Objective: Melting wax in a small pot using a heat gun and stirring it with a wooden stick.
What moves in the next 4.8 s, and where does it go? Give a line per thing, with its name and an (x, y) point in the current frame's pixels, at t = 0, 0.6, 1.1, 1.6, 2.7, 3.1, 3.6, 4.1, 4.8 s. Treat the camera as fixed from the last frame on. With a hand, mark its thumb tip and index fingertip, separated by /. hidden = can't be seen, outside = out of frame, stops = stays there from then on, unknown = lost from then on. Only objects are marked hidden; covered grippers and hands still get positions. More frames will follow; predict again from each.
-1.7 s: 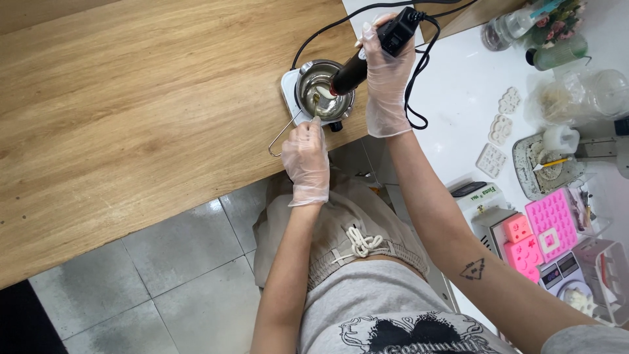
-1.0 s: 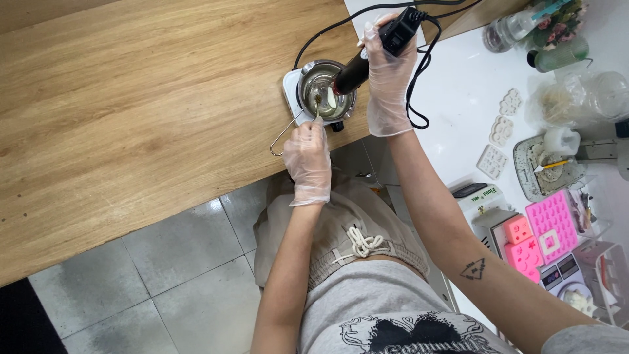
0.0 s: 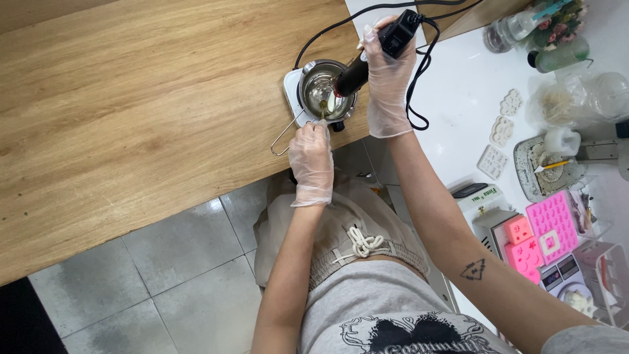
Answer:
black heat gun with red nozzle: (375, 55) (377, 57) (377, 57) (377, 56) (378, 55) (383, 54) (394, 60) (425, 74) (405, 45)
left hand: (321, 133)/(322, 123) (321, 132)/(321, 123) (323, 132)/(322, 124) (322, 132)/(322, 123) (322, 133)/(323, 125) (323, 134)/(322, 125) (324, 134)/(323, 133) (326, 138)/(328, 136) (324, 135)/(328, 129)
right hand: (363, 35)/(377, 28) (365, 37)/(379, 29) (366, 35)/(381, 27) (366, 37)/(380, 28) (391, 34)/(387, 24) (400, 31)/(393, 21) (448, 29)/(422, 30) (428, 99)/(430, 96) (429, 66)/(414, 71)

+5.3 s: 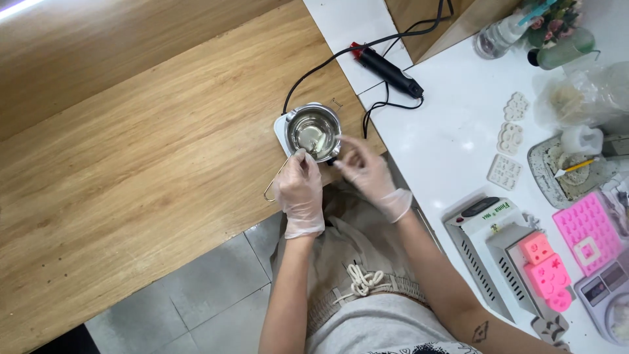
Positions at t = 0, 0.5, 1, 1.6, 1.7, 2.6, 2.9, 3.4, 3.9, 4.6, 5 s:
thin gold stirring spoon: (309, 151) (325, 132) (327, 130) (321, 124) (317, 133) (313, 131) (323, 128) stops
left hand: (305, 154)/(307, 155) (300, 161)/(286, 147) (282, 188)/(272, 162) (280, 189)/(279, 166) (281, 188)/(279, 165) (283, 187)/(282, 163) (284, 185)/(284, 163) (283, 185)/(283, 162) stops
right hand: (337, 162)/(341, 135) (334, 128)/(324, 132) (339, 119)/(332, 126) (330, 111)/(322, 120) (326, 113)/(320, 124) (321, 107)/(316, 119) (322, 108)/(320, 122) (320, 112)/(322, 121) (315, 113)/(321, 118) (315, 117)/(323, 122) (316, 119)/(322, 121)

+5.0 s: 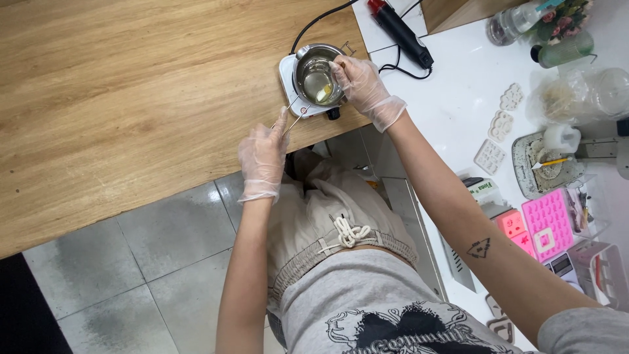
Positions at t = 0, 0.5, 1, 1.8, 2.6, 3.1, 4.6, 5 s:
thin gold stirring spoon: (333, 81) (334, 79) (336, 85) (334, 95) (343, 96) (346, 94) (338, 89) (336, 91)
left hand: (282, 136)/(285, 107) (284, 136)/(286, 105) (284, 137)/(285, 107) (290, 140)/(292, 112) (299, 144)/(295, 113) (296, 138)/(299, 105) stops
right hand: (331, 66)/(335, 72) (330, 63)/(333, 69) (334, 73)/(337, 80) (340, 84)/(337, 101) (349, 94)/(340, 105) (359, 86)/(352, 104) (338, 77)/(341, 94) (337, 77)/(340, 96)

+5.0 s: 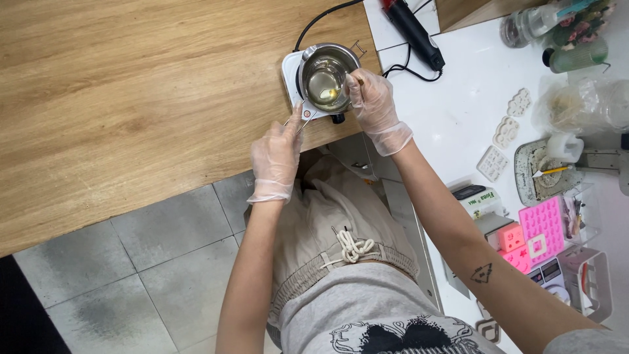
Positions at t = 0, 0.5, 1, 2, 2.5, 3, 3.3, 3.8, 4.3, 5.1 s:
thin gold stirring spoon: (344, 88) (345, 83) (345, 88) (342, 85) (345, 81) (345, 75) (345, 76) (344, 78) (343, 78) (344, 69)
right hand: (346, 73)/(348, 94) (348, 69)/(348, 89) (347, 73)/(349, 94) (343, 69)/(347, 89) (347, 65)/(348, 86) (346, 62)/(351, 76) (343, 64)/(349, 77) (342, 66)/(347, 79) (344, 63)/(344, 85) (348, 54)/(346, 76)

